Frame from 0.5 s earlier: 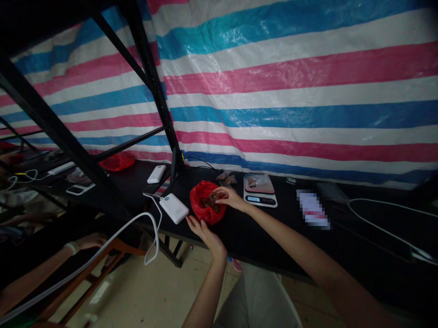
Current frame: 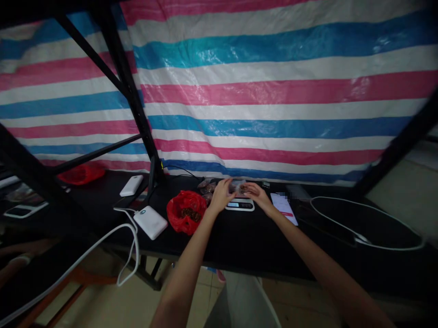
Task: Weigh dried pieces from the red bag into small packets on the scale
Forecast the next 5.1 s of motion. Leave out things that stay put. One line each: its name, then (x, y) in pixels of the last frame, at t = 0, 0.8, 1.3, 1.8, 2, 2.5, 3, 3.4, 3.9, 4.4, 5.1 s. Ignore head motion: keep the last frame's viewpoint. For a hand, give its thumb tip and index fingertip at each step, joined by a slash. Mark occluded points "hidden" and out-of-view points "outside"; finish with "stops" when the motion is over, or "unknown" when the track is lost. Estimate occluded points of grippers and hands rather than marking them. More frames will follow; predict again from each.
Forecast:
red plastic bag of dried pieces: (187, 212) (187, 212) (187, 212) (187, 212) (187, 212) (187, 212) (187, 212) (184, 218) (184, 217) (187, 218) (181, 224)
small clear scoop cup: (245, 190) (262, 179) (254, 179) (246, 176) (249, 177) (254, 185) (198, 204) (195, 209) (193, 216) (190, 222) (209, 200)
small clear zip packet: (235, 188) (243, 186) (244, 184) (240, 185) (240, 185) (242, 187) (236, 189) stops
left hand: (236, 193)/(234, 180) (249, 192)/(246, 182) (252, 187)/(251, 181) (247, 184)/(245, 179) (244, 188)/(241, 180) (245, 191)/(243, 180) (201, 232)/(203, 218) (183, 244)/(187, 237) (184, 235)/(183, 230) (183, 231)/(181, 224) (212, 238)/(203, 229)
right hand: (244, 194)/(244, 185) (259, 184)/(259, 177) (256, 181)/(251, 176) (249, 177)/(244, 178) (253, 178)/(247, 176) (259, 188)/(252, 184) (202, 209)/(193, 198) (192, 209)/(189, 210) (191, 219)/(185, 222) (190, 230)/(182, 226) (209, 208)/(205, 197)

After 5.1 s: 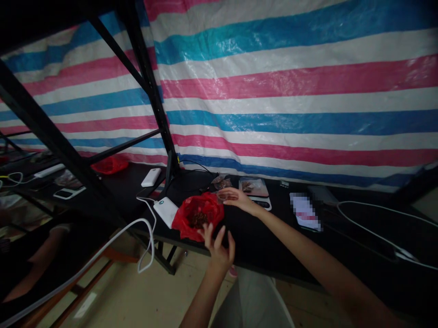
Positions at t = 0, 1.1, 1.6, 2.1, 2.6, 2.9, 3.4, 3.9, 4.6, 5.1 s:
red plastic bag of dried pieces: (198, 217) (198, 217) (198, 217) (198, 217) (198, 225) (201, 226) (206, 225) (202, 220) (198, 220) (198, 220)
small clear scoop cup: (224, 196) (264, 174) (265, 173) (232, 186) hidden hidden hidden (208, 213) (281, 184) (277, 177)
small clear zip packet: (253, 187) (260, 180) (258, 182) (254, 185) (250, 188) (250, 188) (250, 188) (250, 188) (257, 186) (260, 184)
left hand: (227, 233)/(219, 225) (265, 182)/(262, 174) (262, 183)/(260, 175) (219, 214)/(221, 204) (195, 240)/(178, 235) (196, 242)/(184, 237) (195, 232)/(183, 226) (184, 223)/(177, 216) (262, 194)/(258, 177) (269, 189)/(267, 180)
right hand: (225, 204)/(220, 193) (268, 174)/(264, 173) (269, 172)/(263, 172) (233, 190)/(227, 179) (196, 212)/(194, 213) (202, 218)/(200, 219) (207, 225)/(198, 225) (209, 221)/(204, 210) (280, 189)/(280, 180) (279, 182)/(275, 174)

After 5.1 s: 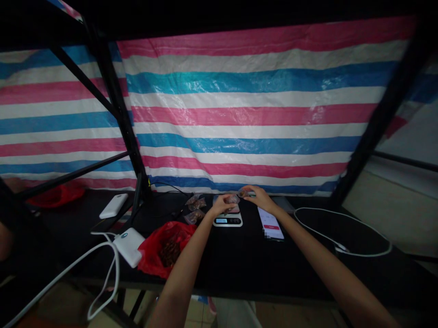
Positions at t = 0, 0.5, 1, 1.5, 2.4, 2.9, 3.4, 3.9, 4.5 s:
small clear scoop cup: (244, 193) (238, 193) (239, 192) (248, 202) (247, 208) (248, 210) (247, 211) hidden hidden
left hand: (237, 205)/(236, 197) (239, 204)/(239, 197) (234, 203)/(232, 193) (233, 203)/(231, 193) (212, 208)/(216, 208) (211, 209)/(217, 208) (212, 209)/(216, 207) (216, 207)/(216, 203) (217, 209)/(218, 204)
right hand: (245, 197)/(242, 190) (241, 194)/(237, 193) (244, 193)/(237, 191) (251, 205)/(245, 201) (245, 210)/(248, 202) (247, 213)/(249, 203) (246, 214)/(247, 205) (234, 201)/(230, 200) (229, 206)/(228, 204)

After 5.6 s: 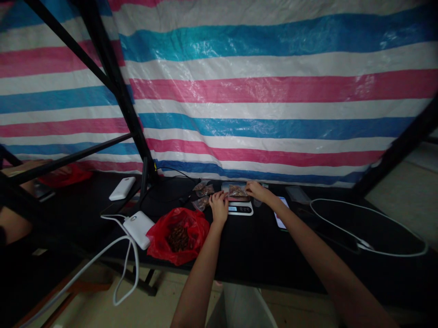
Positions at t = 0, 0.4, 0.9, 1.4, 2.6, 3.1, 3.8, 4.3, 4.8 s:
left hand: (226, 198)/(229, 193) (221, 197)/(225, 193) (216, 197)/(221, 193) (211, 196)/(217, 193) (213, 197)/(220, 195) (213, 197)/(220, 194) (230, 197)/(230, 191) stops
right hand: (246, 191)/(246, 194) (247, 190)/(245, 192) (234, 186)/(232, 187) (220, 185)/(218, 188) (243, 183)/(244, 183) (235, 181)/(234, 181) (244, 191)/(242, 191) (241, 195)/(241, 191) (243, 194)/(240, 193)

